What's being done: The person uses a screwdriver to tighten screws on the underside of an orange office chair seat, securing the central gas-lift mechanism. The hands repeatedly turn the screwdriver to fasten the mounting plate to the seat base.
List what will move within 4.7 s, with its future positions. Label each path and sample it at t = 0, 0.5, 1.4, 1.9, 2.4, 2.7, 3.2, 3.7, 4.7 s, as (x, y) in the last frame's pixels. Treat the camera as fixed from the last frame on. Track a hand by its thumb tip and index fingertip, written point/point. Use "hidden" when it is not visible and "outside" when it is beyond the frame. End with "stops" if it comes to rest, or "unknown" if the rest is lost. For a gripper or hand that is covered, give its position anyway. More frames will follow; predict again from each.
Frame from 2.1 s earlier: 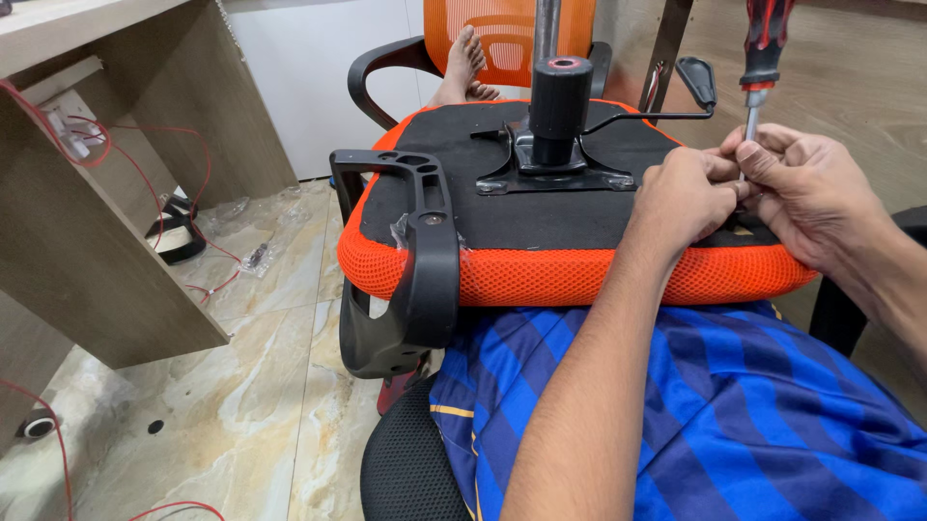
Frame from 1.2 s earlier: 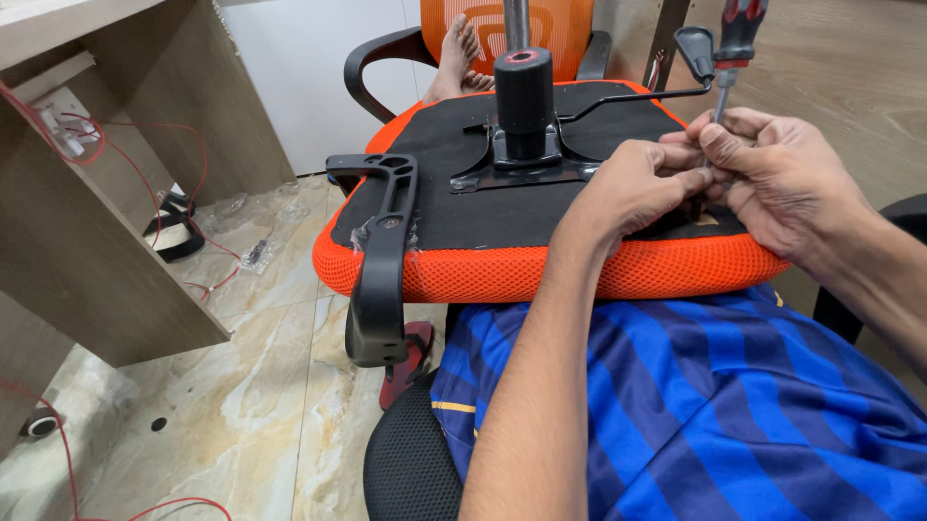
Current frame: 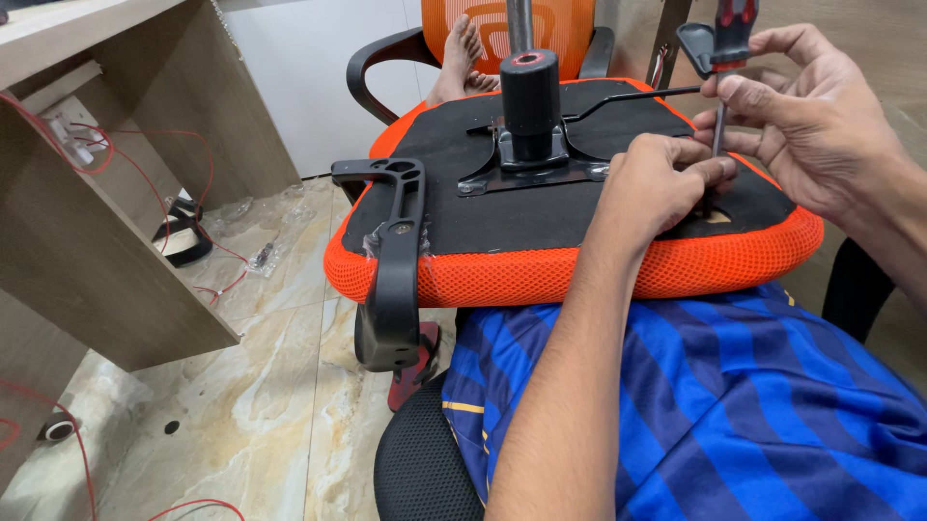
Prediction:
red and black screwdriver: (729, 65) (761, 55) (735, 70) (729, 65) (734, 66) (742, 66) (726, 70) stops
left hand: (727, 168)/(717, 173) (736, 170)/(724, 158) (731, 175)/(724, 167) (724, 174)/(720, 162) (730, 177)/(723, 161) (727, 181)/(722, 165) (715, 175)/(724, 170) (726, 171)/(717, 160) (732, 187)/(715, 180)
right hand: (735, 81)/(746, 39) (753, 60)/(777, 32) (772, 50)/(723, 51) (760, 67)/(721, 52) (726, 95)/(730, 40) (749, 68)/(732, 49) (753, 60)/(719, 43) (737, 73)/(732, 46) (723, 103)/(719, 99)

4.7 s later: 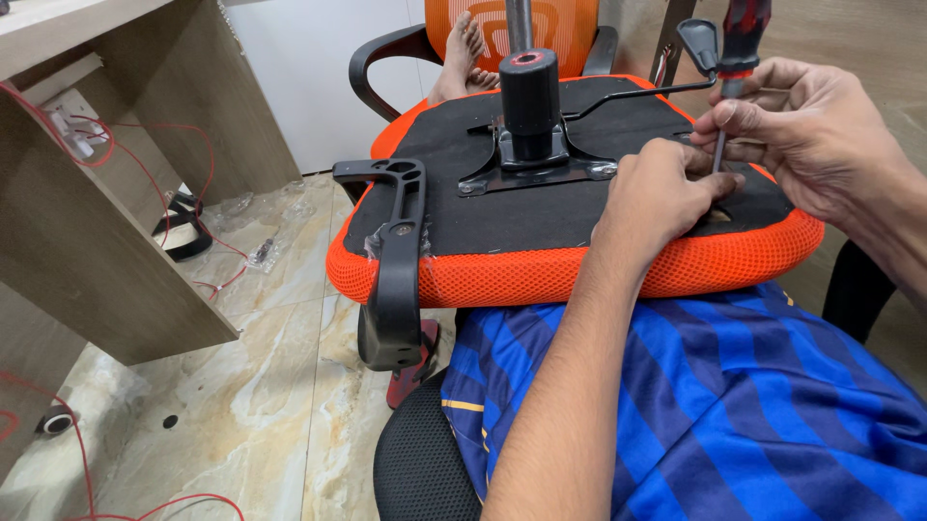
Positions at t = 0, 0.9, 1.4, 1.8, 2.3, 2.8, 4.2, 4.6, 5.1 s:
red and black screwdriver: (736, 69) (740, 67) (747, 67) (758, 68) (735, 75) (761, 68) (745, 71) (753, 71) (758, 73)
left hand: (735, 186)/(719, 179) (725, 178)/(725, 160) (730, 175)/(726, 151) (730, 177)/(722, 158) (736, 174)/(723, 167) (747, 178)/(727, 165) (724, 164)/(733, 155) (733, 167)/(727, 149) (734, 176)/(726, 154)
right hand: (727, 102)/(724, 97) (737, 103)/(718, 95) (762, 89)/(729, 68) (742, 83)/(747, 52) (730, 102)/(740, 85) (738, 84)/(760, 48) (778, 78)/(740, 69) (750, 82)/(765, 52) (738, 83)/(766, 50)

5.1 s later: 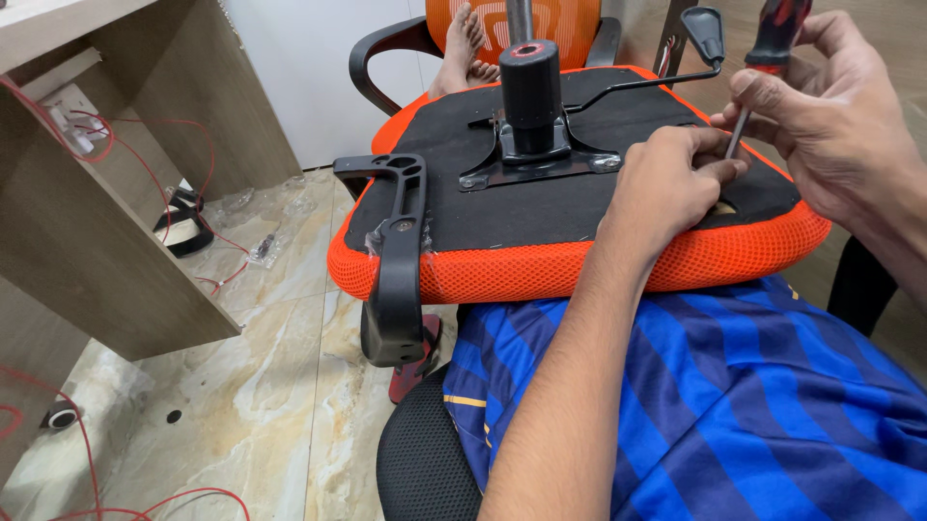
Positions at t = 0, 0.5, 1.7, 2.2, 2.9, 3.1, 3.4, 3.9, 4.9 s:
red and black screwdriver: (765, 62) (766, 66) (771, 64) (759, 67) (774, 64) (777, 65) (746, 68) (755, 69) (752, 75)
right hand: (745, 72)/(773, 38) (756, 94)/(768, 66) (763, 84)/(771, 53) (767, 79)/(775, 49) (804, 78)/(757, 56) (784, 77)/(764, 68) (812, 78)/(760, 58) (754, 85)/(762, 65) (759, 89)/(749, 85)

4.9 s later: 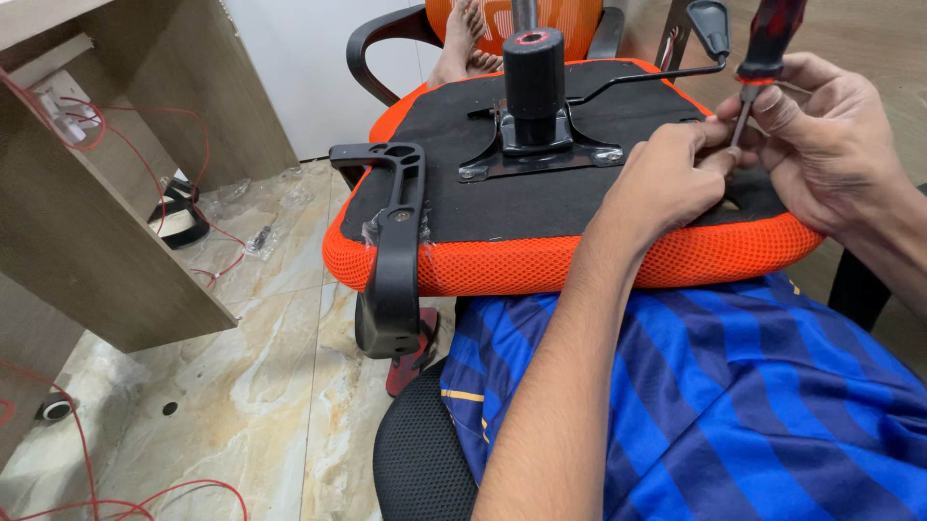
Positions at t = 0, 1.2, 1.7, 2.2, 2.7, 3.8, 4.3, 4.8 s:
red and black screwdriver: (758, 72) (761, 69) (780, 72) (771, 75) (767, 75) (764, 72) (769, 79) (800, 65)
left hand: (738, 155)/(751, 145) (755, 166)/(738, 109) (739, 171)/(750, 144) (742, 178)/(752, 153) (743, 166)/(746, 149) (741, 162)/(744, 153) (742, 164)/(741, 168) (755, 161)/(715, 171)
right hand: (765, 87)/(755, 83) (760, 88)/(768, 74) (779, 83)/(764, 74) (779, 86)/(756, 70) (816, 71)/(741, 62) (803, 45)/(761, 54) (815, 43)/(738, 45) (815, 36)/(778, 49)

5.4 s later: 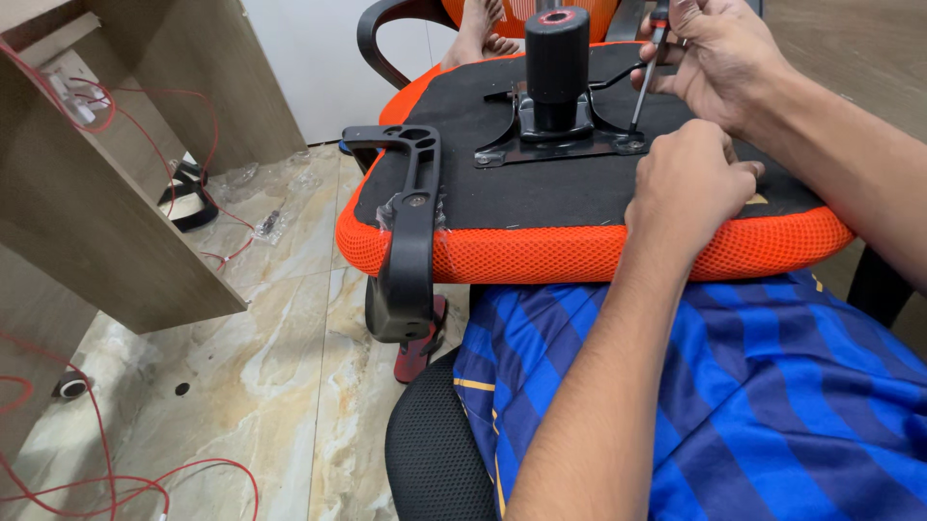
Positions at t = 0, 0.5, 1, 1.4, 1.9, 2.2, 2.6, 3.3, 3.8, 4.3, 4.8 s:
red and black screwdriver: (658, 32) (660, 30) (663, 28) (668, 27) (654, 21) (645, 14) (646, 31) (651, 33) (642, 34) (639, 37) (646, 33)
left hand: (757, 172)/(726, 177) (626, 116)/(624, 108) (626, 126)/(635, 103) (645, 112)/(641, 105) (646, 118)/(644, 112) (642, 116)/(637, 113) (646, 118)/(634, 114) (649, 113)/(642, 109) (647, 120)/(631, 117) stops
right hand: (668, 4)/(674, 20) outside/(657, 15) outside/(653, 6) outside/(651, 4) outside/(653, 36) (642, 2)/(640, 2) outside/(633, 10) (659, 15)/(637, 12) (664, 7)/(635, 23) (655, 22)/(633, 37) (664, 5)/(646, 23)

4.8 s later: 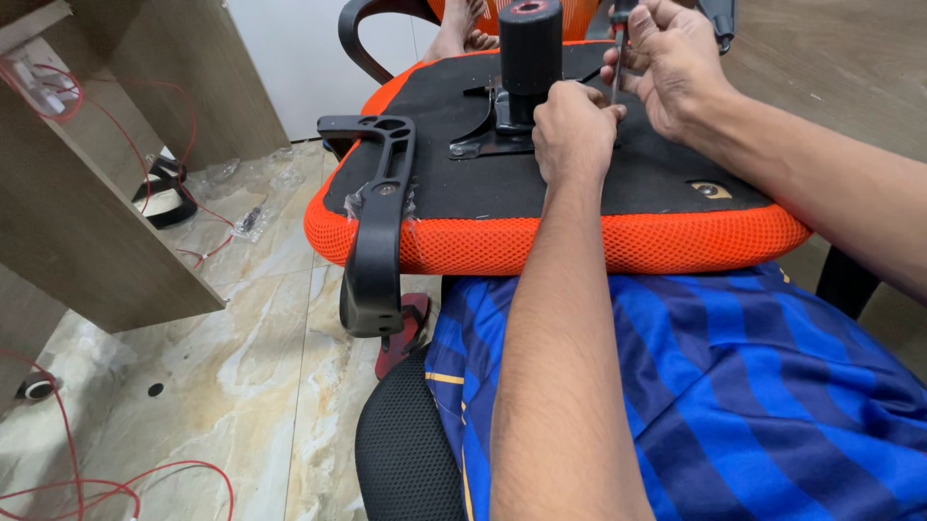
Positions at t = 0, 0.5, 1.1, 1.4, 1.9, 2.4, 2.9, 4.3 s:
right hand: outside/(621, 16) (620, 17)/(613, 15) (636, 11)/(608, 18) (622, 28)/(607, 26) (617, 46)/(612, 40) (620, 58)/(612, 47) (623, 53)/(614, 42) (610, 60)/(607, 57)

